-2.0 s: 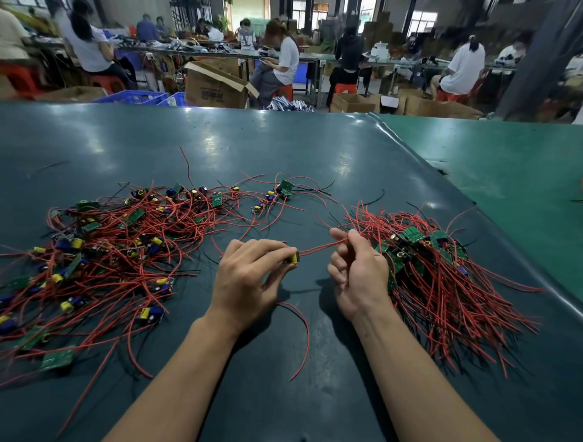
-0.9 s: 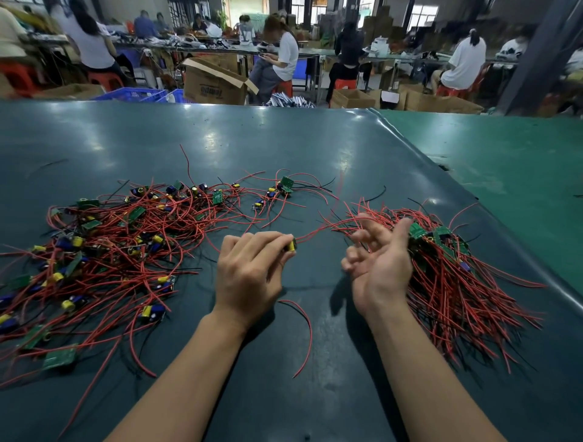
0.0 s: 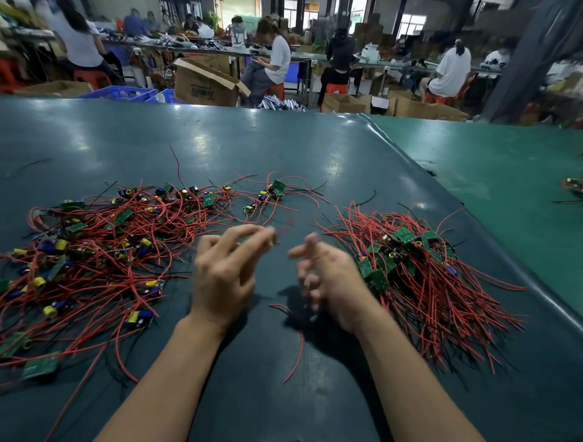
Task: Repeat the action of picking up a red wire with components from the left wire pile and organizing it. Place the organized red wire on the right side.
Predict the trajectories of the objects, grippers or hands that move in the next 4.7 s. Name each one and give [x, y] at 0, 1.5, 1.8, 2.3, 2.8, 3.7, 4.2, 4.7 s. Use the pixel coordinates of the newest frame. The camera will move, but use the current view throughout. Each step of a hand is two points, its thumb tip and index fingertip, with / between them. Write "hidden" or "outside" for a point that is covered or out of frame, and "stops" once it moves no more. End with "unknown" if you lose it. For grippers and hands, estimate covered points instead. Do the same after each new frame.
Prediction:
small circuit board with red wires: hidden hidden hidden hidden hidden [197, 194] [280, 231] [292, 240]
left hand: [260, 241]/[268, 227] [235, 237]/[235, 237] [211, 239]/[210, 235] [143, 236]/[126, 228] [151, 246]/[132, 235] [201, 193]/[195, 179] [277, 230]/[269, 219] [283, 235]/[285, 244]
right hand: [317, 232]/[293, 253] [347, 237]/[336, 246] [365, 237]/[358, 252] [343, 244]/[338, 255] [339, 246]/[335, 256] [339, 247]/[335, 258] [293, 253]/[287, 237] [300, 244]/[302, 239]

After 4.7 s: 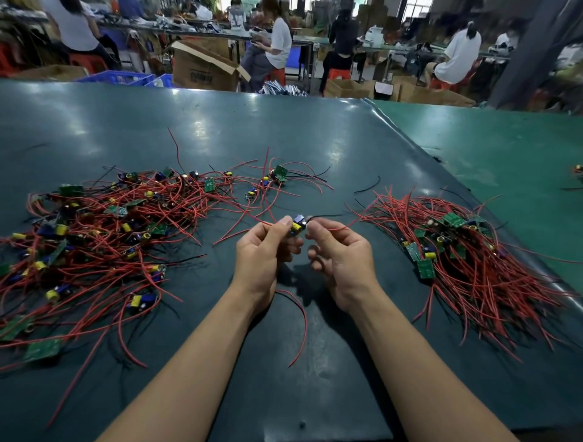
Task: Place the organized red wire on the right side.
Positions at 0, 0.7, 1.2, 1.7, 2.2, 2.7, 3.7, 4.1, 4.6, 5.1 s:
small circuit board with red wires: [297, 225] [306, 231] [304, 238] [303, 237] [298, 236] [303, 232] [272, 227] [298, 232] [299, 239] [311, 250]
left hand: [287, 219]/[290, 229] [307, 234]/[308, 227] [308, 239]/[307, 235] [306, 238]/[307, 232] [297, 236]/[298, 231] [304, 235]/[305, 229] [270, 234]/[270, 214] [301, 243]/[296, 219] [300, 245]/[297, 226] [315, 255]/[310, 242]
right hand: [305, 229]/[307, 224] [310, 225]/[303, 222] [347, 219]/[343, 213] [365, 212]/[355, 209] [377, 210]/[366, 209] [308, 223]/[304, 232] [276, 242]/[277, 214] [307, 225]/[296, 214] [305, 226]/[297, 223] [356, 209]/[359, 222]

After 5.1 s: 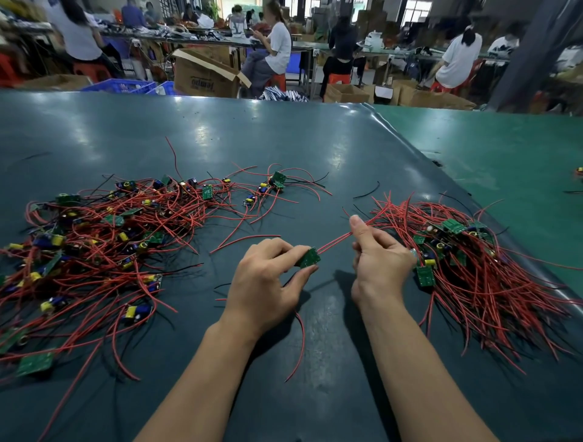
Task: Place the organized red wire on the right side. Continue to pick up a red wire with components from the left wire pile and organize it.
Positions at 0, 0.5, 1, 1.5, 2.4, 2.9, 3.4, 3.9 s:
small circuit board with red wires: [307, 258] [307, 263] [303, 265] [269, 231] hidden hidden hidden hidden
left hand: [311, 264]/[306, 250] [312, 271]/[309, 256] [311, 273]/[308, 259] [277, 236]/[268, 217] [232, 227]/[231, 227] [197, 214]/[197, 213] [150, 241]/[126, 239] [147, 241]/[130, 238]
right hand: [353, 216]/[356, 230] [361, 217]/[366, 206] [368, 218]/[372, 206] [349, 212]/[329, 237] [405, 227]/[392, 227] [373, 225]/[355, 226] [329, 234]/[317, 247] [330, 234]/[318, 247]

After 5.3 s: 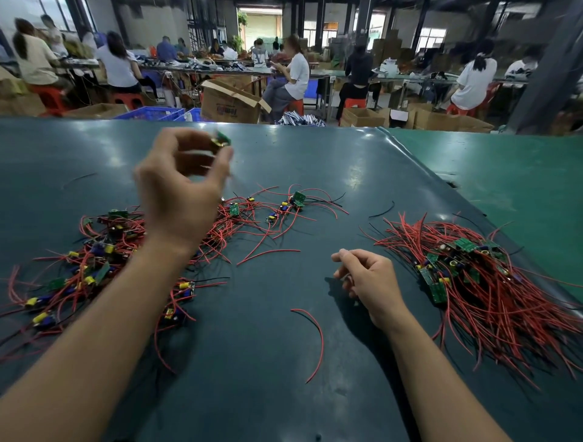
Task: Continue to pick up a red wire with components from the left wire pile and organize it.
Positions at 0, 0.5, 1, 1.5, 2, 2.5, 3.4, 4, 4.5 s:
small circuit board with red wires: [220, 142] [314, 260] [319, 260] [323, 266] [323, 262] [316, 269] [312, 255] [318, 260] [308, 249]
left hand: [225, 145]/[208, 137] [310, 256]/[316, 255] [324, 270]/[323, 257] [324, 273]/[316, 268] [304, 253]/[306, 254] [317, 261]/[321, 256] [308, 259]/[303, 250] [309, 249]/[310, 248] [313, 254]/[314, 248]
right hand: [341, 252]/[333, 260] [316, 262]/[310, 256] [324, 257]/[322, 252] [326, 260]/[326, 258] [330, 258]/[333, 253] [322, 258]/[324, 259] [334, 245]/[321, 258] [327, 249]/[323, 257] [321, 250]/[315, 254]

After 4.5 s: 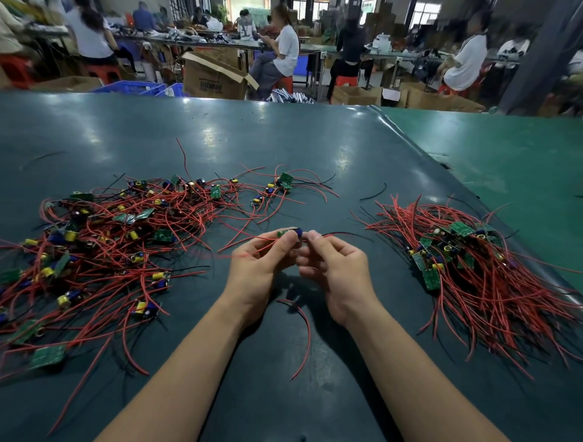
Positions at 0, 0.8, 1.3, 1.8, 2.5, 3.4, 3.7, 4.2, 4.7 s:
small circuit board with red wires: [293, 235] [297, 241] [296, 242] [291, 237] [249, 227] [294, 239] [299, 241] [256, 210] [303, 247]
left hand: [299, 241]/[300, 233] [299, 242]/[304, 242] [297, 245]/[303, 244] [292, 239]/[296, 239] [253, 224]/[253, 231] [286, 253]/[287, 242] [292, 249]/[293, 236] [254, 221]/[248, 209] [290, 255]/[289, 220]
right hand: [308, 236]/[301, 240] [351, 225]/[354, 214] [369, 221]/[362, 218] [387, 216]/[371, 226] [397, 222]/[384, 226] [302, 234]/[295, 229] [326, 222]/[323, 229] [356, 213]/[341, 229] [296, 244]/[291, 259]

